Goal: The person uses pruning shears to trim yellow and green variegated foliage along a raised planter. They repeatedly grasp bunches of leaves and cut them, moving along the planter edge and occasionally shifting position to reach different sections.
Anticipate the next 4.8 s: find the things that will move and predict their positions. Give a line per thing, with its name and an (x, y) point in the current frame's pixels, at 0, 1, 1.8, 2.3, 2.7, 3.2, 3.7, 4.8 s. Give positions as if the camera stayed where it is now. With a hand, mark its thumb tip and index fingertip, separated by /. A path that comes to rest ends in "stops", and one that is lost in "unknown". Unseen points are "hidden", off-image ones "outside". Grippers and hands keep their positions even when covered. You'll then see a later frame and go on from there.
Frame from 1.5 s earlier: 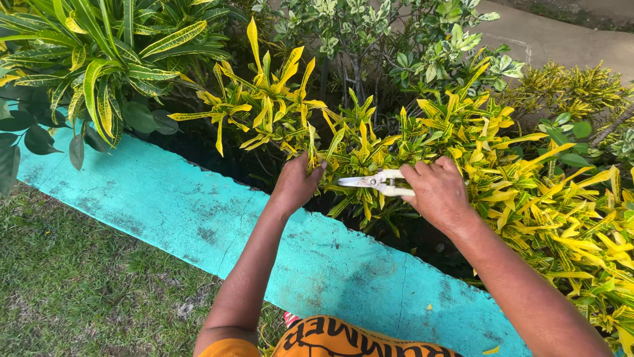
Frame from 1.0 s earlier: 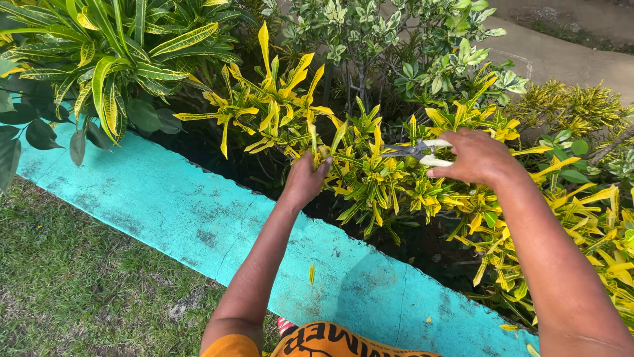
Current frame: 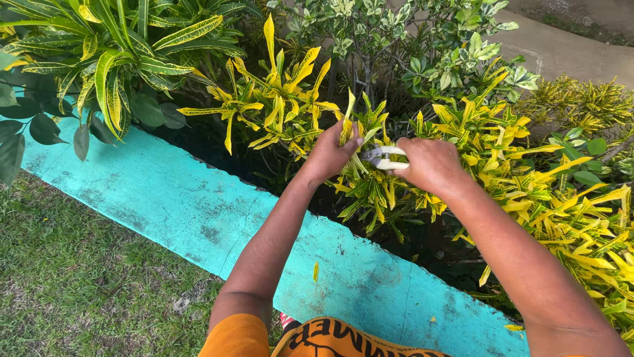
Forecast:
white-handled pruning shears: (380, 158) (366, 161) (386, 246) (388, 248) (420, 211) (436, 157) (412, 127) (384, 123)
bunch of yellow leaf clippings: (349, 129) (335, 136) (329, 212) (328, 208) (362, 196) (327, 151) (325, 130) (330, 138)
left hand: (362, 139)/(357, 129) (346, 148)/(338, 146) (341, 213)/(337, 211) (343, 215)/(334, 203) (372, 205)/(363, 173) (341, 156)/(335, 145) (338, 136)/(332, 125) (343, 141)/(338, 133)
right hand: (394, 176)/(404, 154) (381, 181)/(392, 162) (391, 261)/(393, 266) (384, 272)/(401, 256) (420, 235)/(448, 215) (434, 188)/(459, 159) (420, 147)/(436, 130) (394, 142)/(404, 120)

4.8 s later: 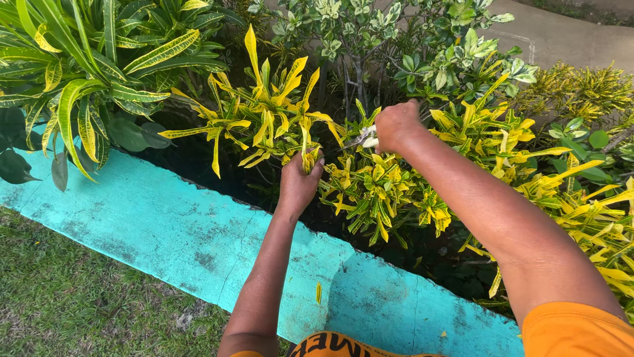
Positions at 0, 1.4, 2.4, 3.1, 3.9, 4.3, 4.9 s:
white-handled pruning shears: (366, 137) (563, 111) (487, 117) (625, 174) (578, 170) (582, 176) (498, 201)
bunch of yellow leaf clippings: (309, 158) (356, 134) (403, 130) (445, 144) (477, 206) (473, 245) (462, 269)
left hand: (322, 160)/(317, 151) (368, 141)/(362, 128) (417, 138)/(410, 121) (458, 155)/(455, 133) (491, 219)/(483, 195) (489, 255)/(478, 235) (480, 279)/(469, 262)
right hand: (377, 155)/(386, 132) (556, 140)/(597, 116) (489, 142)/(514, 112) (615, 201)/outside (573, 197)/(600, 178) (587, 212)/(607, 178) (506, 221)/(522, 205)

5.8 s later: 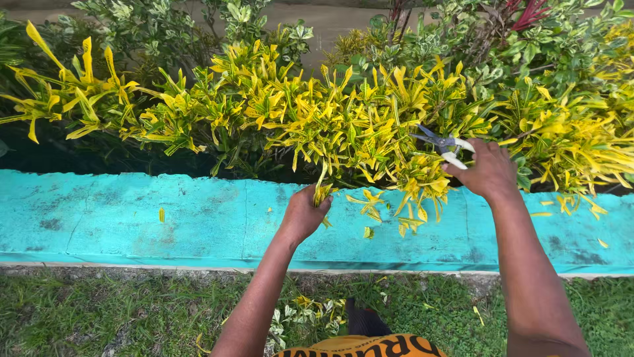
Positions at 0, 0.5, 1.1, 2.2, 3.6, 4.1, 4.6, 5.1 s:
white-handled pruning shears: (445, 146) (434, 134) (440, 150) (405, 141) (393, 149) (542, 193) (561, 143) (531, 130)
bunch of yellow leaf clippings: (322, 192) (340, 187) (357, 191) (348, 211) (361, 204) (415, 198) (454, 195) (474, 193)
left hand: (331, 200)/(325, 191) (351, 192)/(341, 180) (369, 197)/(357, 192) (360, 217)/(348, 209) (374, 207)/(362, 198) (428, 204)/(419, 188) (468, 202)/(456, 186) (488, 197)/(474, 185)
right hand: (444, 170)/(472, 140) (441, 157)/(453, 122) (448, 173)/(454, 151) (426, 159)/(425, 125) (404, 171)/(413, 142) (535, 216)/(569, 186) (562, 166)/(574, 140) (545, 152)/(555, 117)

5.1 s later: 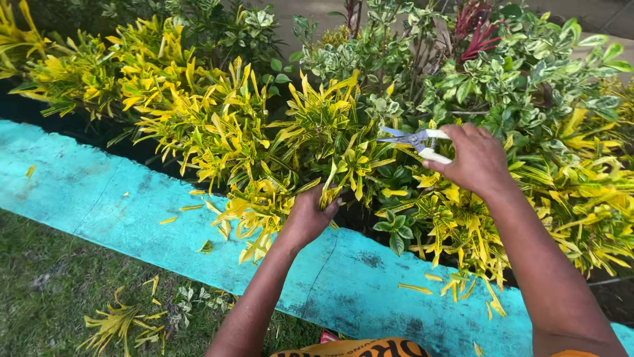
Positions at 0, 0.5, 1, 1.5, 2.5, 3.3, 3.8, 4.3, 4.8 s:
white-handled pruning shears: (419, 140) (489, 160) (398, 164) (553, 216) (436, 247) (290, 234) (86, 277) (48, 237) (59, 128)
bunch of yellow leaf clippings: (330, 192) (333, 173) (359, 120) (403, 145) (382, 214) (233, 214) (17, 295) (157, 307) (157, 307)
left hand: (341, 199)/(335, 184) (343, 184)/(336, 168) (368, 132)/(360, 123) (412, 156)/(403, 141) (392, 228)/(391, 202) (245, 225)/(239, 211) (35, 297)/(21, 295) outside outside
right hand: (426, 166)/(447, 130) (490, 183)/(502, 166) (407, 182)/(419, 165) (544, 244)/(584, 216) (449, 263)/(460, 242) (290, 263)/(298, 221) (88, 306)/(92, 271) (42, 258)/(56, 233) (64, 153)/(74, 120)

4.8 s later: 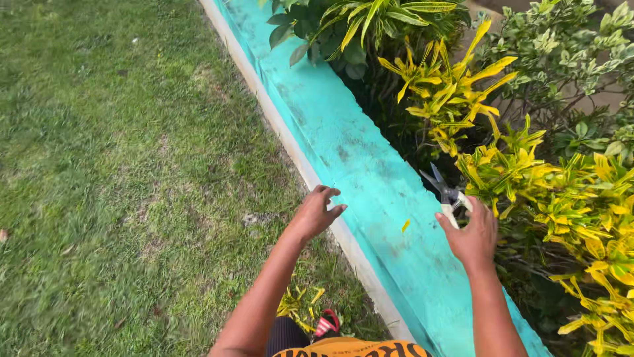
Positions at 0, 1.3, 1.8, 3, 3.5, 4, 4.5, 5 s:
white-handled pruning shears: (451, 198) (447, 103) (481, 138) (464, 109) (473, 106) (522, 153) (490, 114) (500, 131)
bunch of long yellow leaves: hidden hidden (426, 87) (458, 85) (466, 79) (457, 77) (479, 95) (475, 84)
left hand: (345, 214)/(337, 199) (441, 98)/(441, 91) (428, 93)/(424, 90) (464, 86)/(463, 87) (470, 81)/(468, 83) (454, 81)/(454, 77) (472, 108)/(492, 79) (476, 87)/(478, 82)
right hand: (437, 222)/(471, 202) (445, 124)/(469, 99) (465, 152)/(498, 145) (460, 121)/(479, 114) (467, 122)/(495, 109) (509, 167)/(548, 156) (487, 135)/(516, 117) (489, 145)/(521, 138)

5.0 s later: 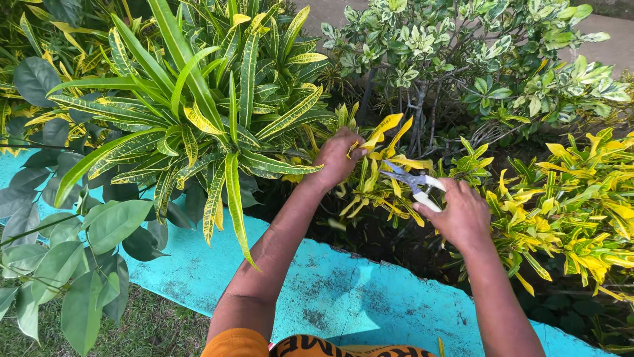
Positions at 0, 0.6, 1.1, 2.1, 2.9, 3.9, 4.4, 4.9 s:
white-handled pruning shears: (417, 183) (392, 166) (424, 183) (440, 162) (430, 157) (351, 147) (400, 146) (455, 180)
bunch of long yellow leaves: (361, 148) (382, 145) (371, 128) (439, 126) (434, 100) (313, 144) (324, 138) (354, 149)
left hand: (364, 151)/(361, 142) (373, 157)/(372, 145) (372, 141)/(365, 133) (425, 141)/(418, 134) (419, 117)/(415, 113) (321, 151)/(309, 137) (330, 147)/(327, 138) (354, 163)/(353, 147)
right hand: (418, 209)/(441, 183) (399, 190)/(412, 155) (426, 208)/(446, 177) (439, 185)/(455, 170) (433, 175)/(446, 161) (367, 166)/(363, 136) (410, 172)/(414, 135) (475, 204)/(481, 169)

